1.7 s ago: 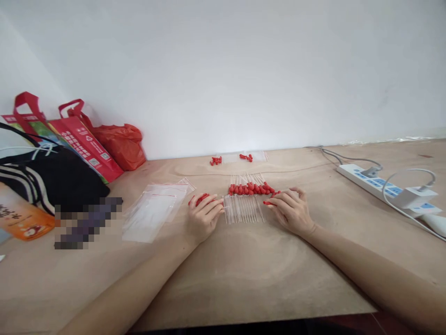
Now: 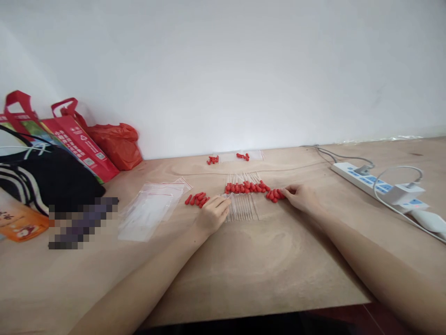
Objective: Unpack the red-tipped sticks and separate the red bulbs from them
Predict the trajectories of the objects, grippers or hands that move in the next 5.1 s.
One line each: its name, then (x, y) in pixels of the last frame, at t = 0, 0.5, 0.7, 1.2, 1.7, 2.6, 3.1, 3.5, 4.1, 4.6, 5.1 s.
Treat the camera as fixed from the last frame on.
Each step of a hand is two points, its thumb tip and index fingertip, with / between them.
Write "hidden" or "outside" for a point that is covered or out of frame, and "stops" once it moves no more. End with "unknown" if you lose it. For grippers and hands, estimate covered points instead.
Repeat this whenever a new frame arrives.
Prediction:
red rubber bulb: hidden hidden hidden (254, 186) (256, 185) (242, 213) (255, 206) (271, 188) (283, 192) (284, 192) hidden
clear glass dropper tube: hidden hidden hidden (252, 177) (242, 177) (233, 215) (219, 205) (219, 197) (225, 199) (227, 200) hidden
left hand: (226, 204)/(233, 205) (240, 225)/(238, 207) (238, 223)/(236, 207) (234, 225)/(230, 202) (225, 209)/(225, 194) (233, 213)/(239, 212) (222, 210)/(227, 211) (216, 204)/(222, 194) (225, 203)/(232, 196) (235, 212)/(237, 194) (236, 223)/(234, 196)
right hand: (282, 190)/(281, 194) (282, 190)/(281, 193) (282, 189)/(281, 191) (248, 185)/(252, 186) (254, 182)/(253, 184) (246, 212)/(243, 212) (257, 210)/(255, 213) (272, 189)/(267, 185) (281, 190)/(281, 192) (281, 189)/(279, 192) (261, 192)/(262, 189)

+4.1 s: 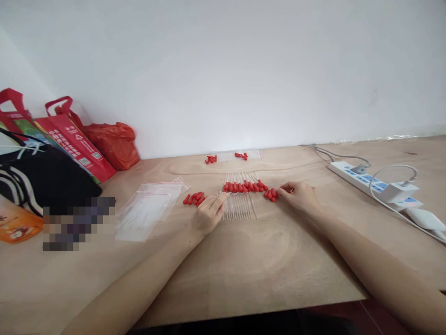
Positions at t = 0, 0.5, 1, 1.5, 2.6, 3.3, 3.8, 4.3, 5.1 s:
red rubber bulb: hidden hidden (262, 189) (267, 189) (240, 217) (260, 202) (282, 184) (282, 186) hidden
clear glass dropper tube: hidden hidden (257, 180) (254, 180) (231, 218) (222, 214) (224, 196) (226, 200) hidden
left hand: (222, 203)/(230, 195) (233, 211)/(234, 193) (234, 223)/(232, 195) (230, 214)/(223, 188) (232, 216)/(232, 217) (221, 213)/(222, 211) (222, 203)/(230, 196) (233, 207)/(238, 204) (238, 219)/(238, 209)
right hand: (279, 189)/(279, 191) (279, 189)/(277, 191) (258, 192)/(260, 188) (263, 187)/(262, 186) (246, 217)/(242, 218) (262, 205)/(257, 202) (283, 185)/(283, 186) (277, 187)/(278, 188) (247, 193)/(246, 189)

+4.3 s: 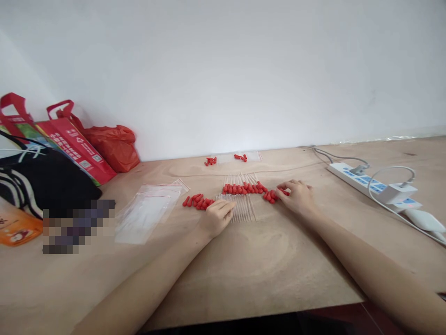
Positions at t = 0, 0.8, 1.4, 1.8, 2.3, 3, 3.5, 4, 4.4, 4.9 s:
red rubber bulb: hidden (248, 190) (245, 194) (244, 210) (243, 217) (243, 216) (245, 217) (261, 205) (278, 182) (281, 189)
clear glass dropper tube: hidden (245, 180) (231, 189) (230, 212) (233, 219) (233, 217) (235, 218) (221, 212) (224, 197) (232, 202)
left hand: (233, 209)/(238, 206) (238, 221)/(237, 211) (228, 207)/(229, 194) (231, 213)/(232, 212) (231, 216)/(231, 219) (231, 216)/(231, 218) (232, 217)/(233, 219) (218, 213)/(219, 214) (217, 206)/(225, 194) (238, 208)/(242, 210)
right hand: (276, 189)/(277, 190) (246, 195)/(246, 190) (251, 198)/(247, 195) (247, 215)/(243, 208) (247, 219)/(246, 219) (250, 217)/(248, 218) (251, 219)/(256, 223) (263, 208)/(265, 211) (281, 185)/(282, 178) (280, 191)/(278, 190)

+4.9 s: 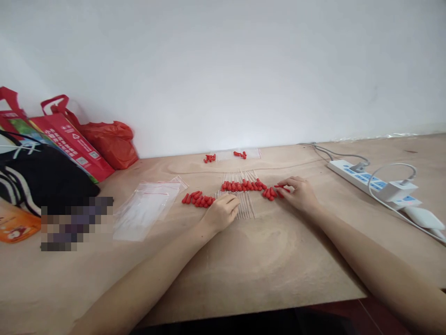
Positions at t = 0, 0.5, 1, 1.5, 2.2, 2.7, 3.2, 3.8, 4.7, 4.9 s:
red rubber bulb: hidden hidden (253, 185) (252, 186) (241, 207) (240, 213) (254, 202) (279, 178) (283, 183) hidden
clear glass dropper tube: hidden hidden (250, 177) (242, 177) (231, 210) (231, 214) (217, 202) (227, 195) (231, 198) hidden
left hand: (237, 205)/(240, 207) (249, 226)/(242, 210) (237, 224)/(231, 208) (225, 211)/(226, 200) (230, 210)/(234, 207) (230, 214)/(235, 213) (220, 208)/(222, 208) (221, 202)/(230, 196) (244, 222)/(242, 197) (243, 223)/(243, 202)
right hand: (279, 188)/(278, 188) (272, 191)/(271, 192) (249, 185)/(254, 186) (252, 188)/(251, 186) (243, 211)/(239, 205) (243, 212)/(239, 213) (254, 203)/(250, 202) (281, 180)/(283, 181) (282, 180)/(286, 188) (275, 183)/(279, 191)

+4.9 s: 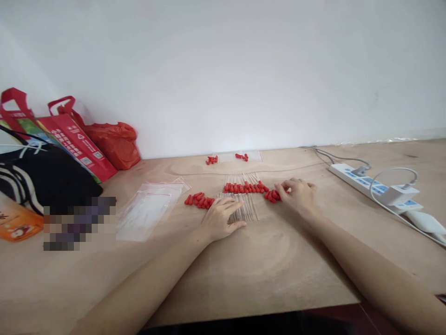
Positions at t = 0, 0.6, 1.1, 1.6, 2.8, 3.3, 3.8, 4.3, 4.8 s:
red rubber bulb: hidden (249, 184) (255, 181) (248, 211) (247, 218) (262, 201) (283, 180) (289, 185) (287, 183)
clear glass dropper tube: hidden (246, 176) (244, 173) (237, 213) (238, 218) (222, 209) (231, 195) (239, 202) hidden
left hand: (245, 225)/(245, 204) (235, 222)/(237, 211) (227, 219)/(231, 207) (236, 215)/(239, 212) (236, 216)/(233, 220) (225, 208)/(225, 208) (226, 203)/(235, 195) (248, 212)/(249, 210) (255, 227)/(251, 211)
right hand: (277, 185)/(280, 193) (246, 181)/(252, 187) (255, 179)/(256, 184) (253, 211)/(252, 211) (251, 218)/(252, 219) (264, 203)/(262, 203) (287, 183)/(287, 182) (285, 186)/(287, 187) (283, 186)/(283, 190)

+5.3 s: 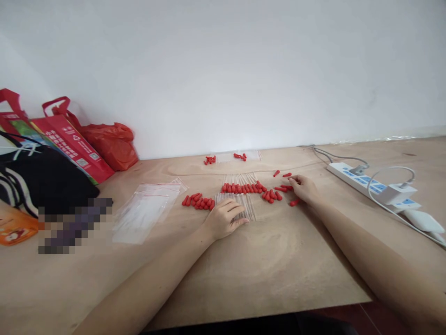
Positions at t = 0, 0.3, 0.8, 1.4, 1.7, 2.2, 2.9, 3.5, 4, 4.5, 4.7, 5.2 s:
red rubber bulb: (277, 173) (277, 173) (277, 173) (255, 171) (255, 171) (257, 173) hidden hidden hidden hidden hidden hidden
red rubber bulb: (287, 175) (287, 175) (287, 175) (259, 169) (259, 170) (265, 169) (280, 182) hidden hidden hidden hidden hidden
red rubber bulb: (293, 203) (293, 203) (293, 203) (293, 203) (293, 203) (293, 203) (293, 203) (290, 201) (286, 195) hidden hidden hidden
glass dropper with red bulb: hidden hidden hidden hidden hidden hidden hidden hidden (267, 175) (228, 184) (227, 213) (229, 212)
left hand: (249, 221)/(247, 212) (248, 220)/(246, 213) (242, 210)/(242, 207) (258, 185)/(251, 185) (266, 183)/(254, 183) (258, 180)/(254, 176) (274, 191)/(273, 190) (264, 182)/(268, 186) (266, 174)/(268, 174) (229, 185)/(223, 177) (225, 219)/(217, 216) (226, 221)/(219, 221)
right hand: (290, 180)/(287, 181) (282, 174)/(280, 176) (279, 166)/(279, 170) (258, 176)/(260, 174) (261, 175)/(260, 178) (263, 173)/(264, 175) (280, 187)/(285, 190) (292, 203)/(293, 202) (288, 199)/(285, 195) (290, 186)/(290, 189) (295, 196)/(303, 193) (277, 183)/(279, 186)

